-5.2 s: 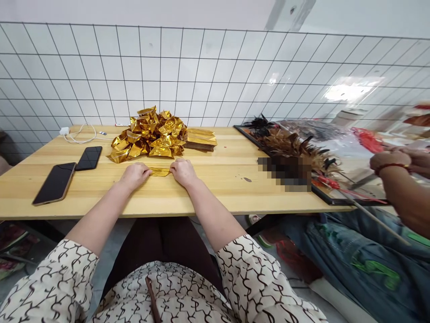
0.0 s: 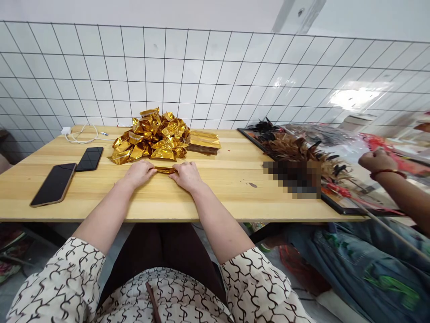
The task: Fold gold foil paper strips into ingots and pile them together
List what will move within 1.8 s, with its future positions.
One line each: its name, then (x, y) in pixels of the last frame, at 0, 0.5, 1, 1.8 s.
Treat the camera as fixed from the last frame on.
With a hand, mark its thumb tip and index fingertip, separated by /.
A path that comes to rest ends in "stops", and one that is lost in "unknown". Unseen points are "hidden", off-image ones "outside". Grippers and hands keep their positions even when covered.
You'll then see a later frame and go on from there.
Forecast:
left hand: (156, 169)/(154, 173) (150, 167)/(151, 165) (159, 172)/(162, 174) (155, 172)/(163, 171)

